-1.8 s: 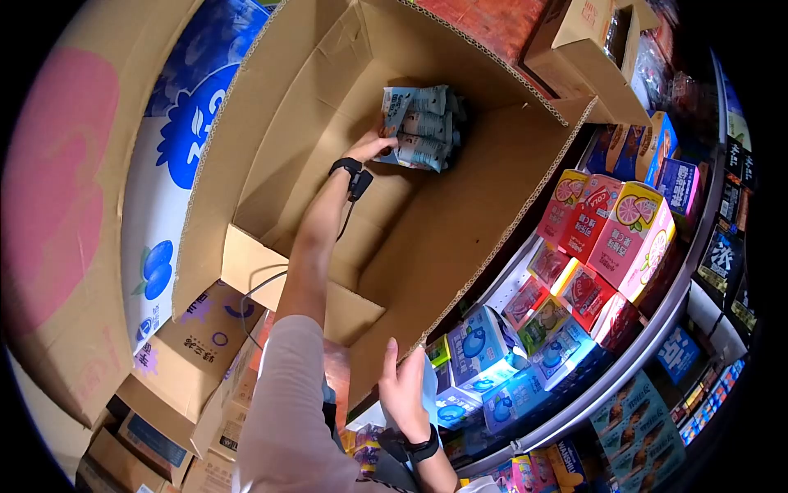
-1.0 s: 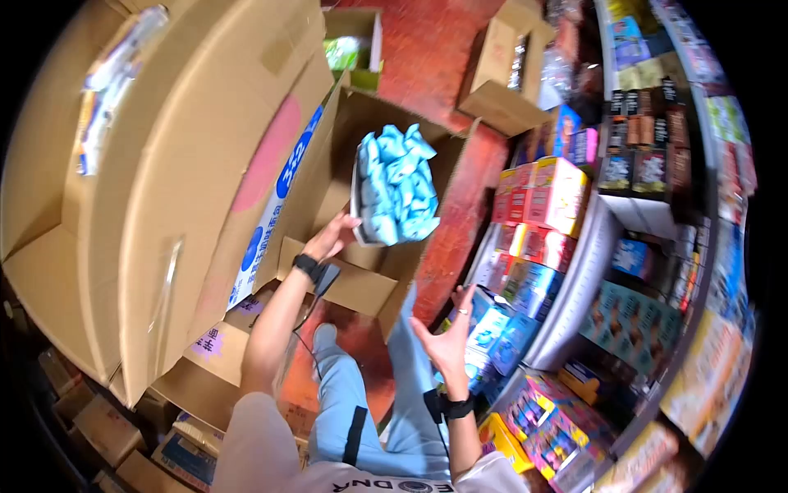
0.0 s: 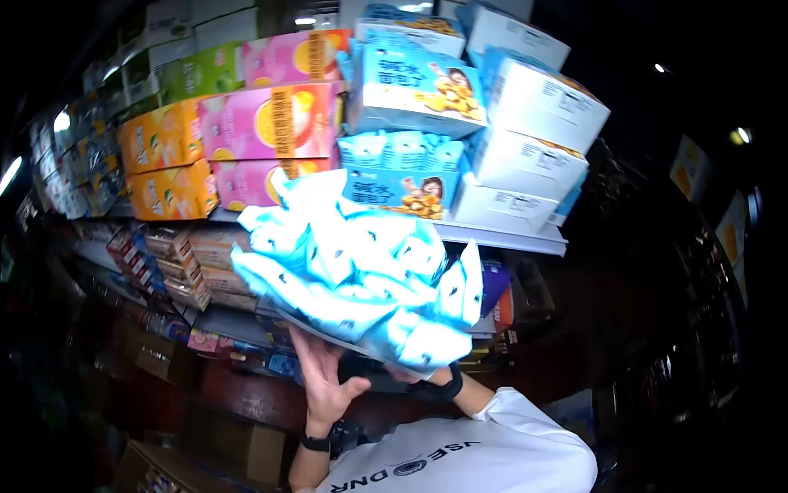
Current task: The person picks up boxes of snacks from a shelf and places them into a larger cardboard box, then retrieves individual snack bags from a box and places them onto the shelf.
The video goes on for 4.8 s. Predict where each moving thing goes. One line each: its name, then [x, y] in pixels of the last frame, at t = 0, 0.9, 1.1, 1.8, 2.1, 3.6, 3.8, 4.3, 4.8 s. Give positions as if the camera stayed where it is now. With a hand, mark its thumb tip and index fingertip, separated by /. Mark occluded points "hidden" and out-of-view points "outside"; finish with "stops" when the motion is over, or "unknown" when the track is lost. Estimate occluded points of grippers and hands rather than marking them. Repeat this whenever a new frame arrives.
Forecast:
blue and white display box of snack bags: [357, 277] [599, 50] [571, 39] [566, 47] [563, 53] [397, 7] [397, 10] [403, 9] [334, 21]
left hand: [365, 384]/[290, 314] [565, 6]/outside outside [556, 11]/outside [549, 13]/outside outside outside outside outside
right hand: [374, 360]/[379, 313] [646, 36]/[595, 19] [614, 12]/[568, 0] [607, 29]/[574, 21] [610, 27]/[581, 19] [430, 1]/outside outside outside outside

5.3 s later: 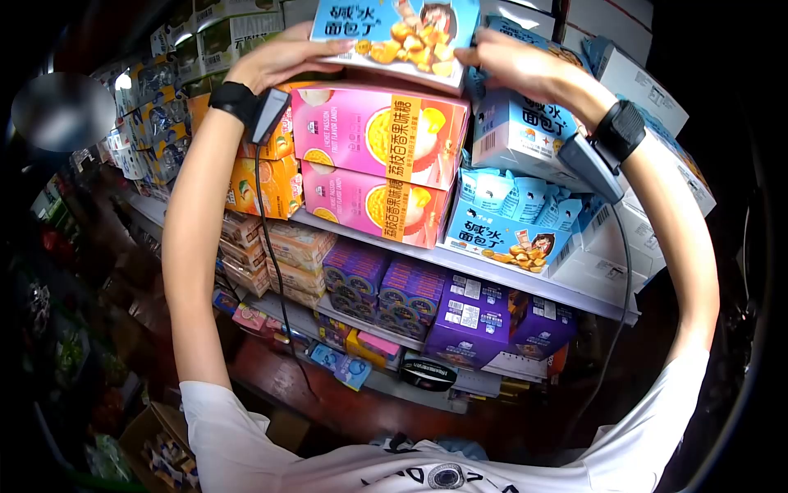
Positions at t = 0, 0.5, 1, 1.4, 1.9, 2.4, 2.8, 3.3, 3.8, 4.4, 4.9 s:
blue and white display box of snack bags: [394, 37] [408, 56] [469, 146] hidden hidden hidden hidden hidden hidden hidden hidden
left hand: [351, 50]/[355, 37] [380, 79]/[377, 62] [506, 347]/[488, 328] [654, 422]/[656, 425] [649, 389]/[651, 397] [512, 459]/[511, 453] [468, 368]/[422, 343] [495, 403]/[489, 402] [645, 441]/[654, 451] outside [275, 433]/[271, 432]
right hand: [452, 46]/[454, 47] [470, 52]/[473, 27] [634, 363]/[652, 349] [595, 439]/[599, 425] [630, 423]/[639, 400] [531, 403]/[544, 386] [559, 374]/[568, 361] [570, 386]/[571, 377] [553, 391]/[550, 390] [468, 411]/[464, 412] [360, 413]/[362, 416]

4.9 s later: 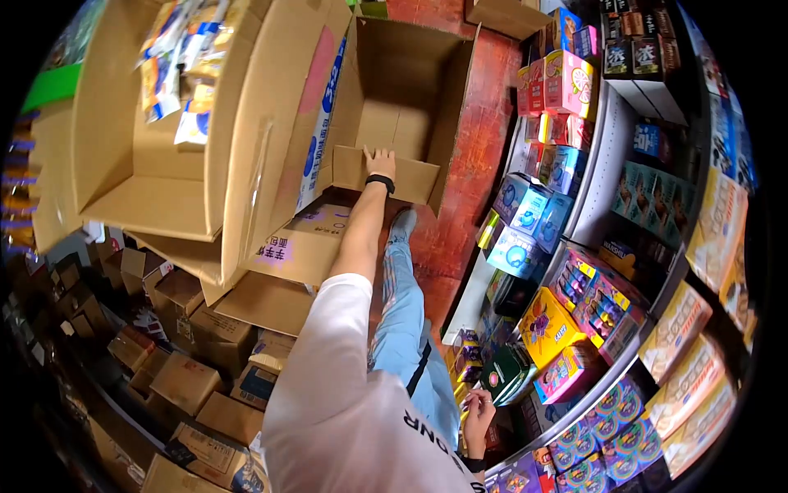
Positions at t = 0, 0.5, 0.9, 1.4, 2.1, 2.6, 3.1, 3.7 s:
left hand: [390, 164]/[389, 152] [427, 208]/[428, 189] unknown
right hand: [474, 396]/[469, 396] [486, 397]/[481, 394] [472, 492]/[473, 484] outside outside outside outside outside

